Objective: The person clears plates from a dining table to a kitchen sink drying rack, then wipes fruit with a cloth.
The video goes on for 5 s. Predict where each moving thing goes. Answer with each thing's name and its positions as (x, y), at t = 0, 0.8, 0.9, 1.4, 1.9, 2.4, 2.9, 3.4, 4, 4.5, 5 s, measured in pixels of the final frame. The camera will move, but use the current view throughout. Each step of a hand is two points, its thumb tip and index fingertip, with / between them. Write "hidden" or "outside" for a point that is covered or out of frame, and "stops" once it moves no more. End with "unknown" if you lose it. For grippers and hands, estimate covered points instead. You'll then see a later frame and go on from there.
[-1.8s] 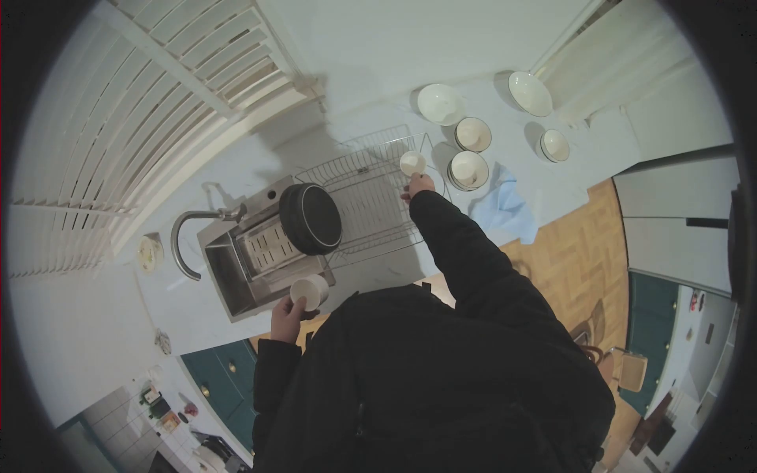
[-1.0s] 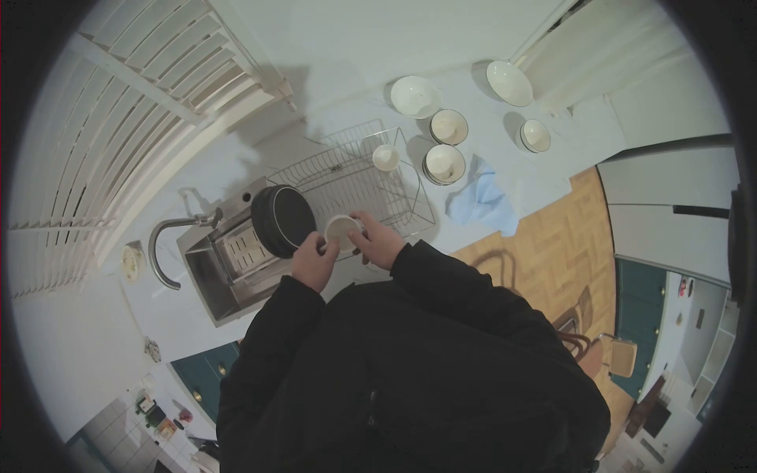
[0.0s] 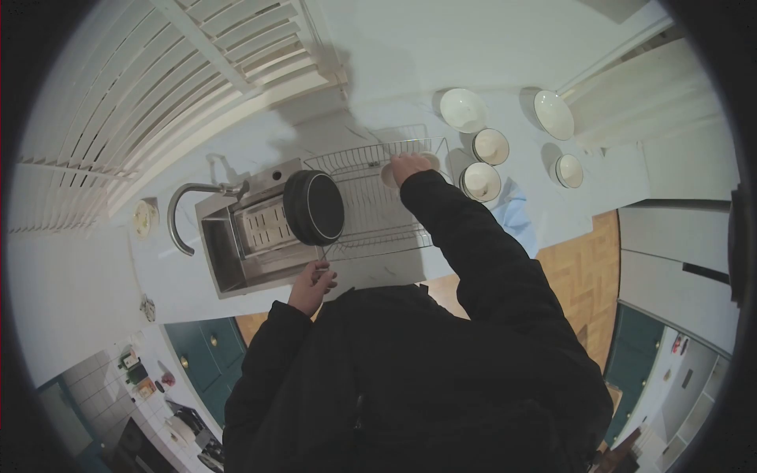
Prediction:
light blue cloth: (516, 216) (516, 216) (516, 216) (509, 214) (415, 278) (247, 332) (177, 317) (196, 306) (173, 242) (170, 269) (193, 289)
left hand: (330, 271)/(329, 268) (336, 271)/(334, 268) (336, 270)/(334, 267) (343, 281)/(340, 278) (312, 307)/(319, 306) (244, 334)/(251, 327) (198, 332)/(189, 314) (213, 311)/(206, 301) (181, 246)/(180, 234) (176, 283)/(176, 268) (198, 301)/(198, 289)
right hand: (402, 166)/(398, 166) (447, 152)/(446, 148) (478, 145)/(477, 144) (494, 225)/(506, 215) (430, 270)/(434, 272) (259, 357)/(251, 329) (320, 333)/(318, 329) (351, 345)/(349, 339) (283, 354)/(286, 349) (279, 358)/(283, 355) (281, 377)/(285, 374)

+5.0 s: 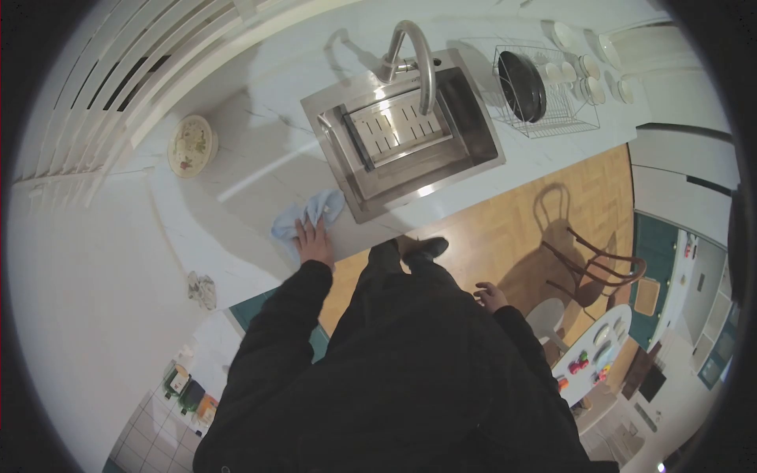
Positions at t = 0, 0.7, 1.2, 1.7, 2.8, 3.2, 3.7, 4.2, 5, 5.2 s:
left hand: (320, 234)/(314, 218) (354, 186)/(350, 179) (499, 290)/(497, 285) (575, 319)/(569, 322) (592, 343)/(590, 344) (594, 340)/(591, 336) (566, 349)/(562, 342) (546, 330)/(543, 325) (558, 271)/(553, 269) (569, 247)/(563, 245)
right hand: (482, 290)/(477, 288) (494, 351)/(494, 339) (470, 384)/(471, 378) (509, 394)/(511, 389) (558, 393)/(556, 390) (557, 391)/(557, 389) (591, 390)/(593, 386) (599, 332)/(599, 329) (604, 246)/(600, 244) (617, 204)/(614, 202)

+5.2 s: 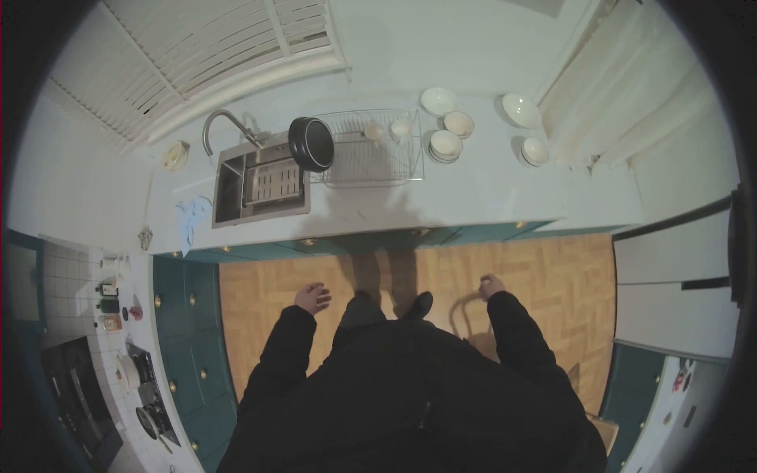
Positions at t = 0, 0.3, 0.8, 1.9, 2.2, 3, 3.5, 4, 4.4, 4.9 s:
black plate with gold veins: (315, 143) (315, 143) (312, 137) (320, 124) (332, 134) (414, 186) (398, 169) (496, 286) (537, 332) (588, 351)
black plate with gold veins: (296, 143) (296, 143) (299, 140) (308, 144) (308, 145) (330, 135) (310, 171) (431, 202) (504, 245) (564, 260)
left hand: (322, 287)/(324, 287) (286, 208)/(290, 209) (290, 126)/(288, 133) (301, 128)/(296, 133) (303, 127)/(298, 131) (307, 114)/(308, 107) (293, 145)/(293, 143) (434, 171)/(436, 163) (525, 219)/(522, 214) (585, 239)/(580, 235)
right hand: (484, 287)/(480, 285) (420, 210)/(418, 208) (305, 140)/(309, 130) (304, 121)/(319, 104) (337, 123)/(342, 105) (435, 193)/(439, 199) (431, 178)/(432, 189) (492, 309)/(496, 314) (523, 356)/(522, 362) (567, 376)/(567, 382)

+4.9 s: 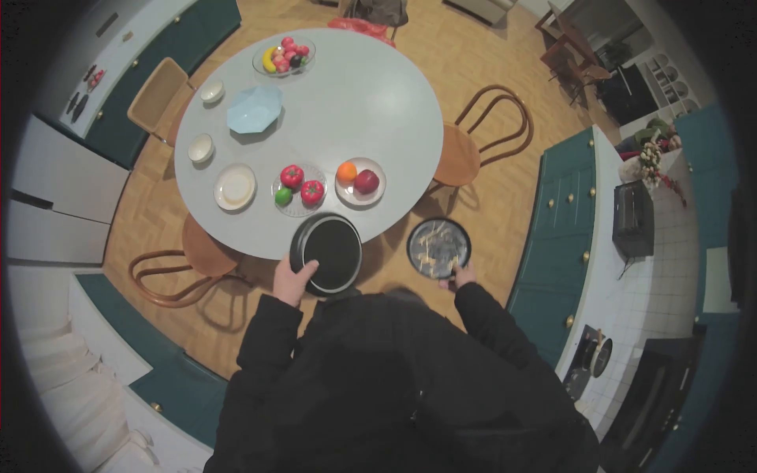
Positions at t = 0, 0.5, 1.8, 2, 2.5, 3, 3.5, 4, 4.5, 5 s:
black plate with gold veins: (439, 248) (408, 160) (390, 139) stops
black plate with gold veins: (326, 254) (316, 229) (397, 161) (400, 167) (371, 123) (386, 109) (388, 116) (390, 109) (393, 100) (393, 100)
left hand: (316, 267)/(306, 255) (307, 258)/(295, 255) (400, 213)/(391, 196) (409, 213)/(404, 197) (394, 194)/(387, 174) (385, 237)/(373, 227) (385, 273)/(374, 269) (393, 308)/(385, 303) (409, 361)/(404, 361) (438, 393)/(434, 390)
right hand: (454, 268)/(458, 261) (429, 167)/(431, 166) (392, 143)/(402, 164) (398, 171)/(406, 179) (387, 122)/(384, 123) (407, 105)/(404, 103) (407, 112)/(405, 107) (412, 97)/(416, 97) (351, 229)/(360, 233) (343, 285)/(340, 279)

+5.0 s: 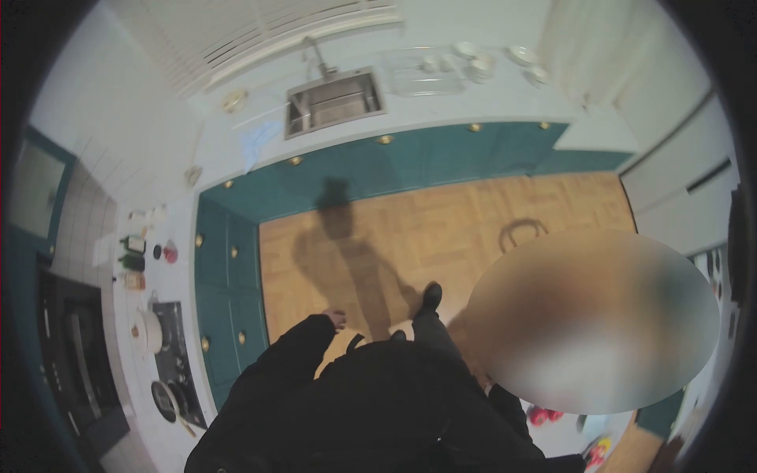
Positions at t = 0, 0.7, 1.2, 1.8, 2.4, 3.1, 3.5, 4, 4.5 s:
light blue cloth: (257, 140) (257, 140) (249, 137) (250, 94) (382, 132) (530, 347) (532, 399) (529, 461) outside
left hand: (339, 316)/(340, 313) (278, 249)/(281, 254) (259, 175)/(251, 191) (266, 136)/(265, 135) (379, 150)/(389, 155) (509, 314)/(506, 315) (547, 364)/(542, 355) (522, 422)/(521, 415) (511, 441)/(512, 436)
right hand: (488, 358)/(489, 357) (469, 200)/(469, 197) (438, 223)/(439, 225) (361, 164)/(362, 172) (389, 173)/(401, 168) (501, 344)/(506, 345) (480, 401)/(480, 397) (485, 425)/(488, 416) (499, 461)/(497, 458)

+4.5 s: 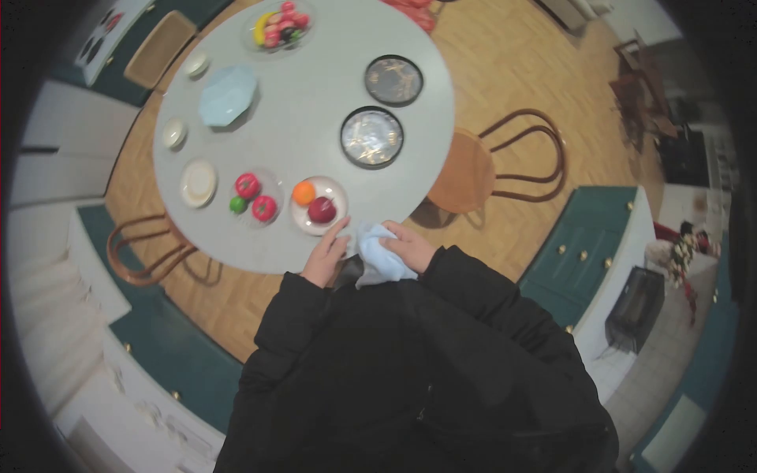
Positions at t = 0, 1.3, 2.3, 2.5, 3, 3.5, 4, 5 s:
light blue cloth: (381, 254) (400, 318) (393, 284) (374, 277) (369, 232) (366, 208) (372, 193) (379, 189)
bentwood chair: (464, 173) (445, 177) (465, 213) (463, 215) (474, 192) (474, 192) hidden hidden
dark red apple: (322, 210) (322, 210) (322, 210) (322, 210) (322, 210) (322, 210) (322, 210) (342, 238)
left hand: (347, 235)/(345, 219) (373, 300)/(370, 303) (369, 266)/(362, 262) (360, 272)/(345, 259) (360, 248)/(342, 218) (412, 238)/(383, 214) (353, 247)/(316, 257) (358, 234)/(321, 248)
right hand: (379, 238)/(377, 240) (544, 181)/(545, 183) (536, 266)/(540, 265) (544, 264)/(553, 265) (421, 211)/(414, 204) (393, 217)/(373, 210) (438, 212)/(409, 223) (429, 199)/(394, 198)

